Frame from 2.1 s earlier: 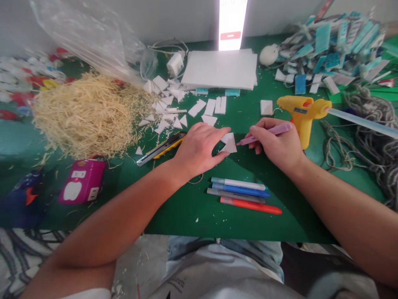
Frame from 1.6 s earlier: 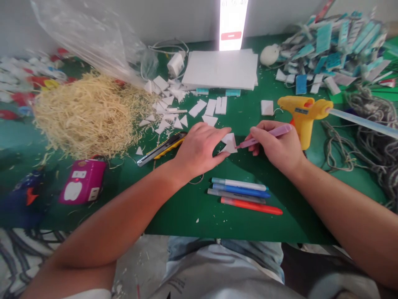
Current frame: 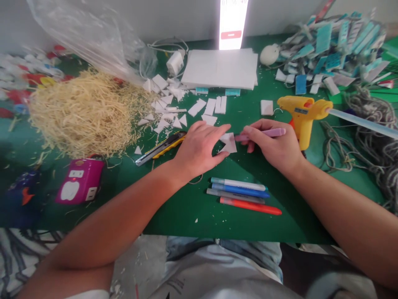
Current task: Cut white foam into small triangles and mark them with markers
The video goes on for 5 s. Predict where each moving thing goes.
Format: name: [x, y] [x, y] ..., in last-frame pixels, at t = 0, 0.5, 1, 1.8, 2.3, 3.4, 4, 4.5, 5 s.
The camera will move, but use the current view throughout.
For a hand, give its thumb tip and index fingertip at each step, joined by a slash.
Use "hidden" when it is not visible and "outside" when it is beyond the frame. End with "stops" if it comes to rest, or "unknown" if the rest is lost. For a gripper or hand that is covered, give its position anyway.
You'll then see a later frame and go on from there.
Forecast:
left hand: [224, 149]/[229, 130] [224, 149]/[229, 128] [224, 150]/[229, 126] [222, 147]/[225, 123] [220, 149]/[226, 126] stops

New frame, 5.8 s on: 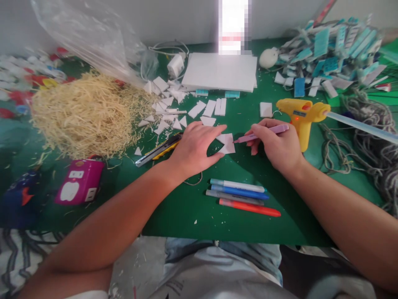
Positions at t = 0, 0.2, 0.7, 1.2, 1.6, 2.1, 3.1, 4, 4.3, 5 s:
pink marker: [262, 135] [261, 136] [255, 140] [250, 134] [252, 134] [253, 139] [253, 141] [255, 140] [256, 141] [260, 137]
left hand: [220, 150]/[226, 129] [220, 150]/[226, 129] [221, 150]/[226, 129] [221, 150]/[226, 129] [221, 150]/[225, 129] [221, 150]/[227, 128] [215, 150]/[222, 126] [215, 149]/[222, 127] [215, 148]/[220, 125] [214, 147]/[219, 124]
right hand: [245, 125]/[249, 137] [243, 126]/[249, 140] [236, 131]/[244, 143] [236, 130]/[240, 137] [237, 128]/[242, 137] [237, 134]/[243, 144] [235, 137]/[243, 145] [240, 135]/[245, 144] [238, 134]/[245, 145] [246, 128]/[249, 139]

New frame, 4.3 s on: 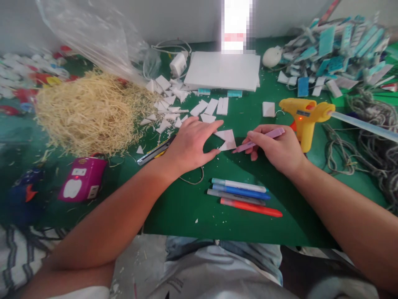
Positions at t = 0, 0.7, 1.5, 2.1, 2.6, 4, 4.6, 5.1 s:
right hand: [241, 134]/[247, 145] [248, 128]/[251, 139] [241, 133]/[245, 143] [238, 137]/[244, 147] [244, 128]/[248, 140] [241, 136]/[246, 146] stops

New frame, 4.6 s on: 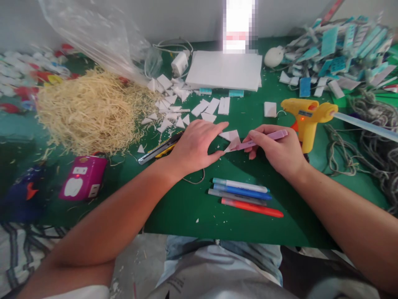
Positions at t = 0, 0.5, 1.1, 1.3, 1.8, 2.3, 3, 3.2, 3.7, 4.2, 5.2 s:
pink marker: [260, 141] [257, 141] [259, 141] [258, 142] [255, 143] [256, 143] [255, 143] [255, 143] [253, 144] [253, 144] [273, 127]
right hand: [244, 134]/[248, 145] [241, 134]/[246, 145] [243, 135]/[246, 146] [242, 134]/[246, 145] [239, 138]/[243, 145] [241, 137]/[244, 146] [239, 137]/[243, 146] [239, 137]/[243, 146] [238, 138]/[239, 146] [237, 138]/[239, 147] [262, 115]/[261, 125]

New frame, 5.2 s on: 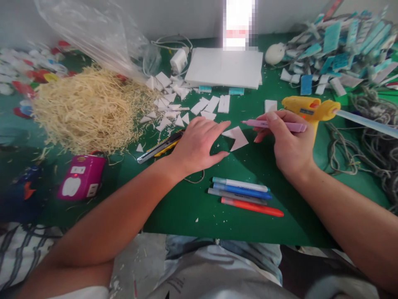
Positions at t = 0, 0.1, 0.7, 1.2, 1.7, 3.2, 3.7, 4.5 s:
pink marker: [274, 125] [274, 125] [276, 125] [275, 125] [272, 125] [260, 134] [260, 136] [263, 135]
notched white foam piece: [238, 137] [238, 137] [231, 138] [233, 138] [233, 139] [227, 136] stops
left hand: [225, 149]/[229, 125] [225, 149]/[229, 125] [213, 139]/[228, 118] [216, 142]/[233, 125] [234, 146]/[227, 113] [217, 143]/[227, 121] stops
right hand: [263, 113]/[262, 124] [265, 114]/[261, 125] [265, 112]/[262, 123] [266, 113]/[261, 123] [260, 114]/[259, 123] [246, 127]/[246, 135] [245, 129]/[246, 138] [245, 126]/[248, 139]

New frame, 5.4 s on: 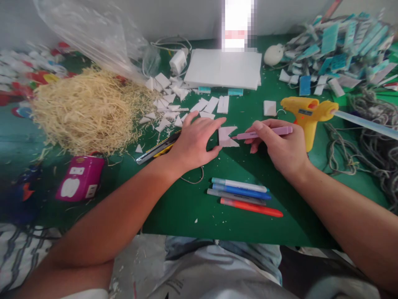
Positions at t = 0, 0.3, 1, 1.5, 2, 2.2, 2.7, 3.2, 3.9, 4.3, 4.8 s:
right hand: [245, 121]/[248, 135] [244, 125]/[247, 135] [244, 129]/[245, 141] [249, 127]/[247, 138] [248, 128]/[247, 139] [247, 129]/[247, 140] [248, 127]/[249, 139] [249, 127]/[251, 140] [249, 124]/[252, 140] stops

